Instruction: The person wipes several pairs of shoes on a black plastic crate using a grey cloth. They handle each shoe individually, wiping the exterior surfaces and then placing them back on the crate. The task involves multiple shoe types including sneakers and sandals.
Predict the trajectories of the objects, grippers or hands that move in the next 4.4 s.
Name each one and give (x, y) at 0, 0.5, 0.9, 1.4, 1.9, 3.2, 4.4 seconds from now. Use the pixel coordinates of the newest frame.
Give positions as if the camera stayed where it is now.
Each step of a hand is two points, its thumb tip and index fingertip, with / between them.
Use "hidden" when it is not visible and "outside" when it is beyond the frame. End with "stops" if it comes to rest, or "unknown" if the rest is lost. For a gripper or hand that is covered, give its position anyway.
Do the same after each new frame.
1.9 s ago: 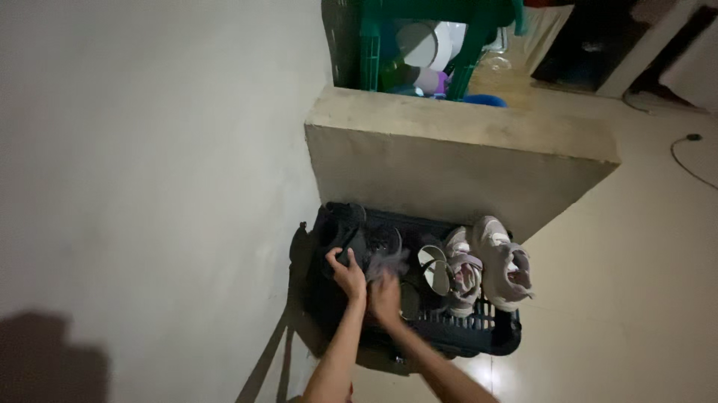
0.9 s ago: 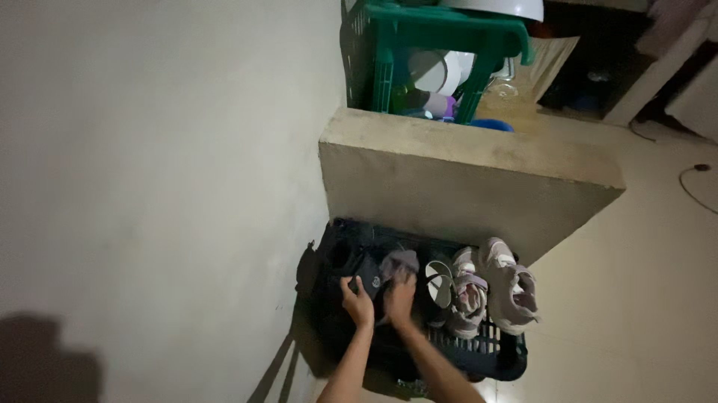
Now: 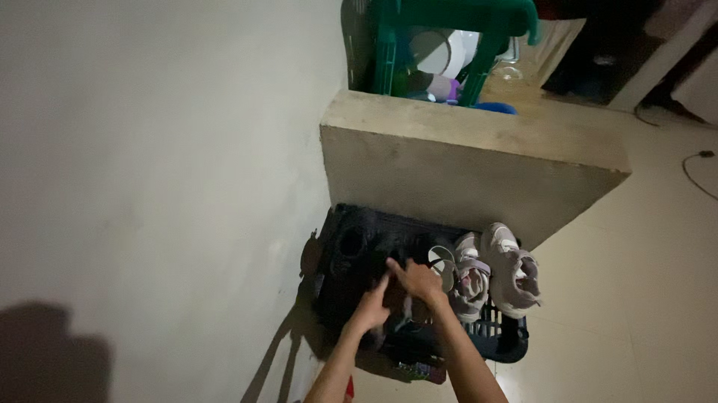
grey cloth: (387, 313) (355, 293) (390, 268) (375, 309) (375, 319) (437, 244) (436, 222)
black Mary Jane shoe: (441, 265) (441, 265) (441, 265) (441, 265) (441, 265) (463, 293) (494, 274)
black Mary Jane shoe: (414, 285) (418, 282) (417, 284) (399, 283) (421, 285) (430, 298) (430, 298)
left hand: (384, 311)/(389, 269) (338, 259)/(351, 264) (391, 267)/(383, 251) (375, 313)/(353, 298) (381, 304)/(358, 290) (439, 250)/(433, 231) (441, 228)/(437, 210)
right hand: (392, 265)/(410, 265) (424, 255)/(422, 246) (418, 262)/(420, 256) (403, 261)/(407, 254) (423, 246)/(427, 240) (456, 311)/(469, 296) (486, 300)/(497, 272)

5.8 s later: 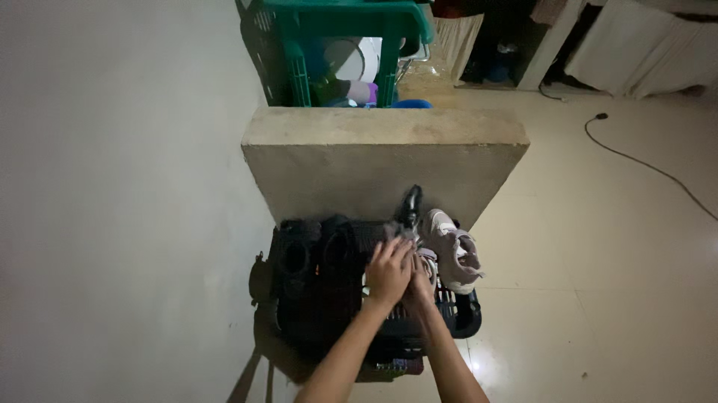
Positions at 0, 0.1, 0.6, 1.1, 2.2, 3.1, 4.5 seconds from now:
grey cloth: (397, 237) (395, 246) (390, 300) (385, 304) (359, 329) (377, 335) (383, 248)
black Mary Jane shoe: (411, 222) (404, 220) (394, 227) (401, 243) (406, 247) (389, 221) (388, 224)
black Mary Jane shoe: (373, 289) (373, 289) (373, 289) (373, 289) (373, 289) (366, 270) (388, 290)
left hand: (409, 254)/(409, 242) (408, 267)/(407, 256) (364, 268)/(383, 271) (372, 273)/(383, 289) (360, 303)/(354, 307) (359, 297)/(353, 304) (393, 265)/(399, 249)
right hand: (415, 258)/(404, 251) (415, 260)/(412, 251) (409, 260)/(404, 256) (398, 280)/(400, 264) (424, 277)/(428, 265) (403, 236)/(412, 221) (404, 289)/(403, 275)

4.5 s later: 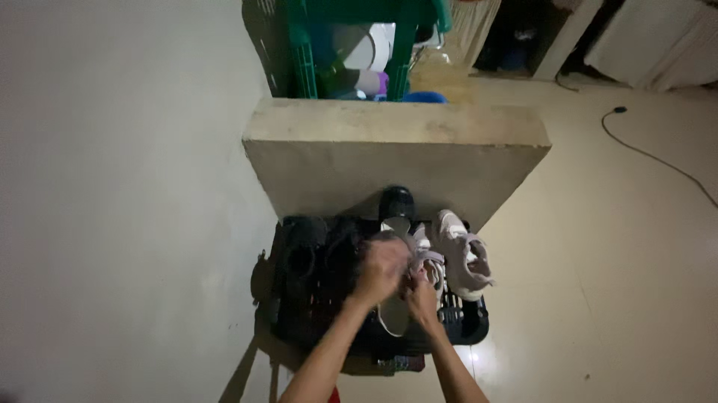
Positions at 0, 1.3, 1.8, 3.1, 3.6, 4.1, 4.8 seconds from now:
grey cloth: (388, 246) (387, 295) (372, 303) (328, 295) (331, 299) (349, 300) (358, 252)
black Mary Jane shoe: (394, 293) (426, 263) (397, 273) (360, 258) (362, 256) (382, 251) (369, 227)
left hand: (398, 264)/(405, 248) (368, 274)/(391, 269) (367, 279)/(388, 276) (329, 258)/(321, 254) (330, 260)/(314, 249) (355, 259)/(338, 254) (363, 212)/(349, 188)
right hand: (408, 286)/(408, 271) (425, 256)/(418, 257) (403, 272)/(406, 267) (366, 243)/(360, 253) (368, 243)/(359, 244) (395, 241)/(399, 225) (394, 237)/(398, 218)

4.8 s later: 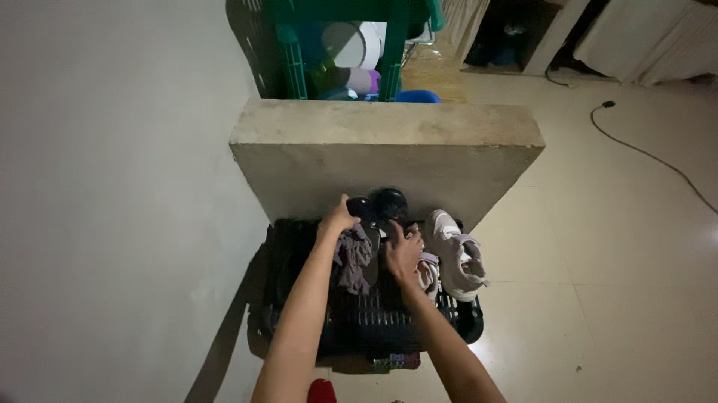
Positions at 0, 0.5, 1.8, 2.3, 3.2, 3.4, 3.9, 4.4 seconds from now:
grey cloth: (355, 260) (350, 259) (385, 261) (406, 328) (404, 307) (401, 307) (405, 313) (409, 318)
white and lilac sneaker: (425, 269) (425, 269) (425, 269) (419, 268) (416, 230) stops
white and lilac sneaker: (457, 255) (457, 255) (452, 252) (453, 257) (458, 229) (455, 228) (458, 228) (464, 221)
left hand: (360, 219)/(346, 195) (354, 219)/(345, 192) (388, 225)/(380, 227) (416, 284)/(398, 277) (406, 258)/(398, 254) (405, 259)/(395, 253) (422, 269)/(415, 257) (404, 284)/(404, 255)
right hand: (392, 245)/(396, 225) (410, 259)/(412, 230) (454, 246)/(478, 231) (468, 250)/(469, 256) (466, 254)/(473, 244) (459, 249)/(470, 239) (453, 260)/(476, 247) (416, 274)/(418, 255)

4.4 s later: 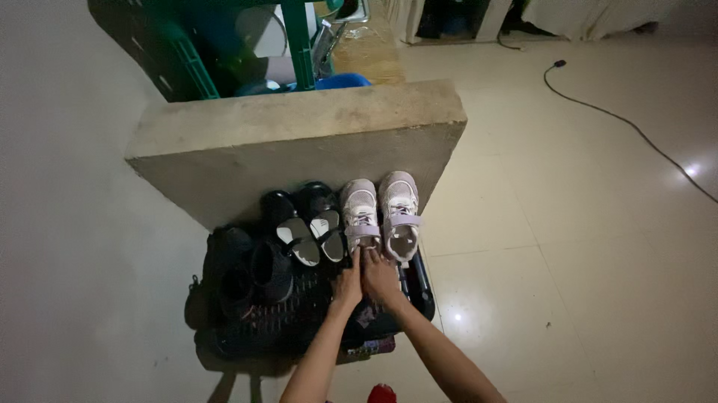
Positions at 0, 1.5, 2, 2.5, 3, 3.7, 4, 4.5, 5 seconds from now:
grey cloth: (366, 311) outside outside outside outside outside outside outside outside
pink sneaker: hidden outside outside outside outside outside outside outside (504, 396)
left hand: (358, 277)/(356, 248) outside/(432, 399) outside outside outside outside outside outside outside
right hand: (366, 267)/(367, 247) outside outside outside outside outside outside outside outside/(481, 398)

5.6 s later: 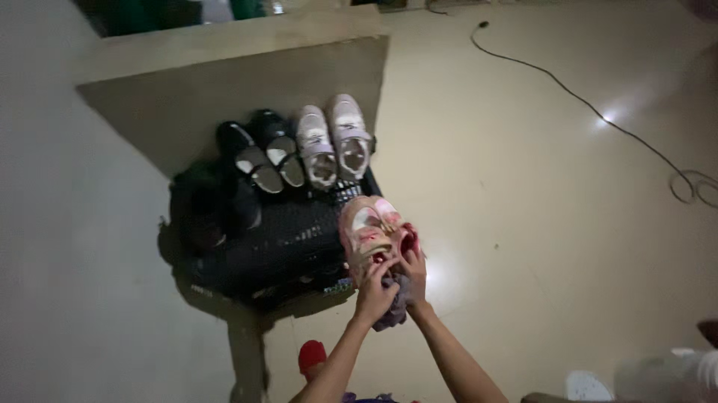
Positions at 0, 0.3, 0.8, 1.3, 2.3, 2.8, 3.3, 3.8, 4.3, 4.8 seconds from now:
grey cloth: (393, 302) (358, 289) (332, 270) (323, 267) (394, 233) (403, 225) (398, 272) (418, 270) (410, 242) (434, 254)
pink sneaker: (366, 238) (309, 244) (297, 238) (294, 225) (423, 271) (419, 276) (426, 283) (436, 294) (450, 293) (452, 300)
pink sneaker: (399, 232) (333, 220) (313, 208) (317, 201) (327, 210) stops
left hand: (394, 284)/(396, 258) (351, 268)/(338, 244) (321, 248)/(321, 233) (313, 237)/(315, 235) (420, 262)/(417, 249) (415, 243)/(412, 232) (386, 243)/(384, 248) (447, 275)/(439, 262) (398, 222)/(388, 229) (433, 268)/(425, 267)
right hand: (390, 268)/(392, 253) (347, 254)/(341, 242) (334, 234)/(326, 227) (327, 236)/(326, 221) (437, 270)/(434, 252) (445, 278)/(443, 261) (452, 289)/(463, 269) (445, 272)/(469, 258) (477, 302)/(475, 285) (475, 287)/(474, 274)

